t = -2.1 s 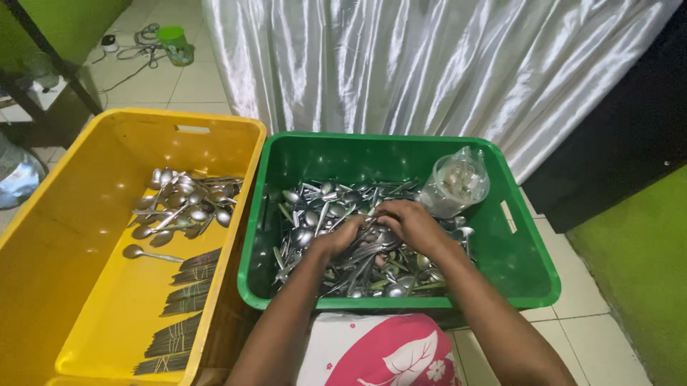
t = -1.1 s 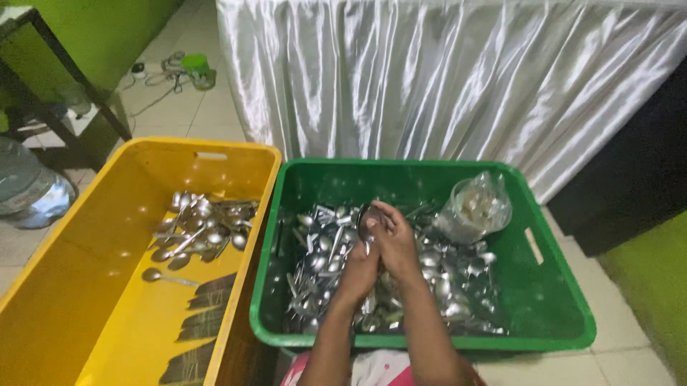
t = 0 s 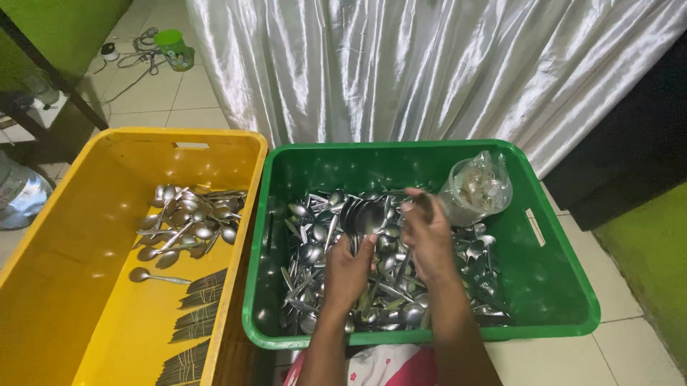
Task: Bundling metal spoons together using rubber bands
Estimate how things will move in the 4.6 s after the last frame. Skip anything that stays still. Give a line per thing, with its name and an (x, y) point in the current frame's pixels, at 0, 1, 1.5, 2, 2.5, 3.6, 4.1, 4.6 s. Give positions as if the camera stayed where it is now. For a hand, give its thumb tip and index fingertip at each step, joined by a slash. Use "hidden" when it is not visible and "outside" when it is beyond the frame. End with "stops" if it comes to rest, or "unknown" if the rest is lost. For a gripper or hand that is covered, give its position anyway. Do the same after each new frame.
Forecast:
bunch of metal spoons: (363, 227) (373, 233) (396, 238) (450, 242) (431, 231) (396, 245) (398, 246) (395, 253)
left hand: (372, 238)/(371, 252) (376, 235)/(376, 247) (402, 263)/(394, 261) (389, 248)/(380, 244) (370, 240)/(386, 249) (390, 251)/(378, 248) (383, 250)/(384, 251) (375, 239)/(387, 256)
right hand: (408, 206)/(409, 189) (384, 216)/(386, 211) (428, 202)/(425, 196) (461, 201)/(472, 189) (451, 203)/(454, 192) (403, 217)/(399, 195) (411, 213)/(404, 192) (411, 208)/(405, 195)

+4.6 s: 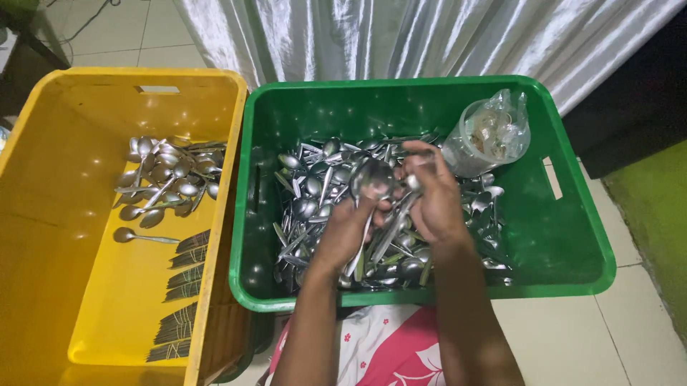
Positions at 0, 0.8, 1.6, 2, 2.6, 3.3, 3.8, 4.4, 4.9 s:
bunch of metal spoons: (395, 209) (404, 196) (404, 194) (406, 207) (424, 201) (412, 210) (398, 200) (404, 212) (480, 209)
left hand: (372, 194)/(385, 212) (346, 192)/(366, 201) (365, 197)/(379, 210) (382, 205)/(378, 226) (374, 202)/(383, 210) (355, 201)/(385, 211) (359, 202)/(378, 214) (391, 204)/(399, 238) (389, 223)/(391, 221)
right hand: (415, 157)/(408, 142) (423, 159)/(425, 139) (425, 157)/(424, 135) (395, 168)/(399, 153) (428, 155)/(425, 145) (408, 169)/(402, 151) (421, 157)/(416, 139) (388, 180)/(389, 163) (515, 162)/(519, 145)

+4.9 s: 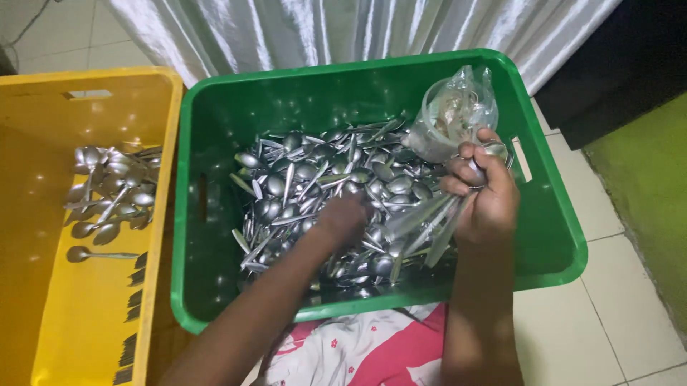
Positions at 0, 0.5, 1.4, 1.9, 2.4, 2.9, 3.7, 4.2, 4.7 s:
bunch of metal spoons: (447, 206) (446, 210) (428, 193) (450, 199) (431, 201) (386, 215) (394, 208) (383, 214) (385, 215)
left hand: (360, 220)/(363, 217) (328, 231)/(325, 225) (362, 228)/(348, 188) (358, 230)/(357, 225) (293, 188)/(291, 196) (345, 241)/(342, 227) (359, 250)/(357, 232) (347, 248)/(341, 238) (359, 249)/(349, 249)
right hand: (480, 152)/(485, 131) (468, 147)/(468, 133) (472, 153)/(478, 135) (497, 140)/(500, 139) (446, 144)/(453, 146) (401, 157)/(415, 146) (412, 145)/(414, 145) (397, 150)/(397, 146) (398, 152)/(395, 147)

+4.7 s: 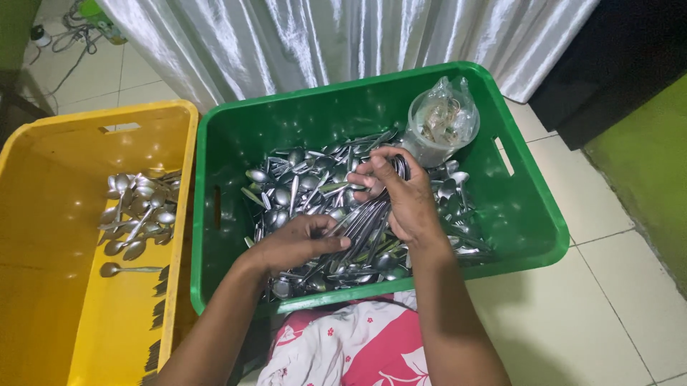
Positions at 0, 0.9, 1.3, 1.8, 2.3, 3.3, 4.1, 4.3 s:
bunch of metal spoons: (371, 212) (379, 213) (386, 209) (404, 206) (394, 197) (420, 192) (428, 201) (427, 204)
left hand: (349, 244)/(341, 245) (356, 248)/(353, 248) (360, 237)/(354, 235) (383, 234)/(383, 224) (392, 224)/(393, 246) (359, 228)/(343, 211) (332, 235)/(328, 235) (317, 202)/(324, 207)
right hand: (378, 155)/(377, 151) (377, 156)/(377, 155) (390, 152)/(395, 140) (410, 153)/(422, 138) (384, 160)/(393, 137) (438, 143)/(449, 127) (440, 145)/(448, 138) (434, 150)/(444, 141)

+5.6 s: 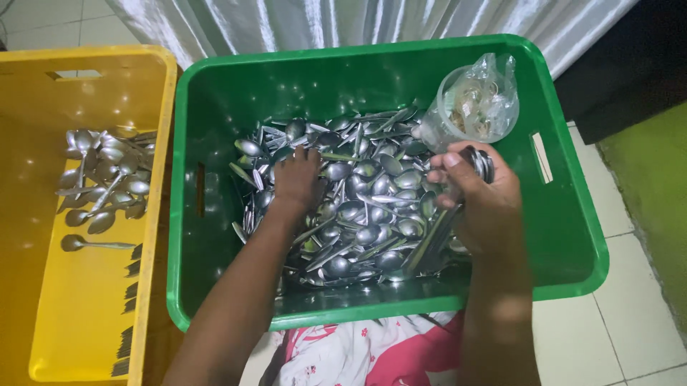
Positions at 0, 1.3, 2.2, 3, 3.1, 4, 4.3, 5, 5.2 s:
bunch of metal spoons: (447, 214) (447, 224) (435, 216) (384, 231) (390, 229) (430, 216) (396, 219) (391, 215) (380, 209)
metal spoon: hidden hidden hidden hidden hidden (435, 185) (378, 208) (347, 172) (372, 201)
left hand: (322, 182)/(311, 156) (156, 203)/(166, 203) (340, 212)/(340, 212) (366, 187)/(359, 183) (382, 176)/(379, 138) (322, 215)/(319, 198) (351, 232)/(367, 237) (311, 231)/(317, 193) (329, 235)/(347, 210)
right hand: (451, 153)/(453, 143) (459, 164)/(461, 151) (439, 155)/(446, 142) (360, 189)/(367, 171) (378, 183)/(377, 166) (433, 161)/(429, 136) (392, 168)/(392, 142) (406, 144)/(415, 134) (398, 138)/(413, 131)

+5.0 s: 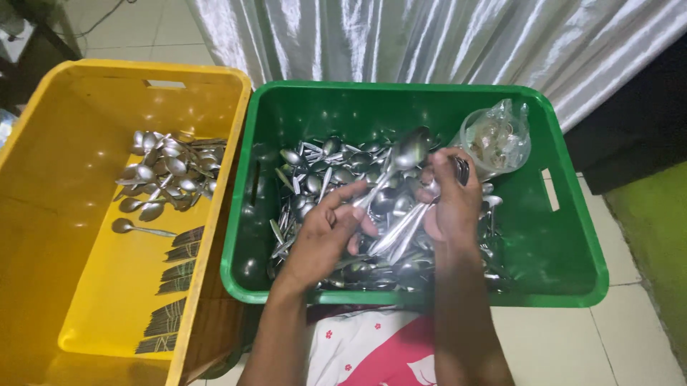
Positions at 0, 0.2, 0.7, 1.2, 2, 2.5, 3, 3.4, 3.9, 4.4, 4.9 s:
bunch of metal spoons: (419, 214) (413, 203) (437, 197) (470, 208) (436, 193) (424, 167) (406, 183) (405, 176) (408, 173) (413, 159) (401, 161)
metal spoon: (391, 169) (407, 196) hidden hidden hidden hidden hidden hidden hidden hidden hidden
left hand: (358, 212)/(362, 186) (371, 218)/(386, 203) (369, 190)/(373, 191) (361, 231)/(360, 226) (384, 215)/(382, 225) (343, 233)/(346, 220) (363, 166)/(365, 153) (384, 151)/(380, 171) (354, 179)/(343, 182) (353, 147)/(349, 150) (372, 144)/(374, 132)
right hand: (437, 157)/(444, 150) (432, 149)/(445, 145) (478, 154)/(488, 149) (521, 156)/(525, 157) (469, 149)/(482, 147) (450, 123)/(455, 104) (383, 167)/(386, 157) (382, 149)/(388, 144) (415, 132)/(417, 119) (400, 132)/(408, 122) (377, 160)/(389, 142)

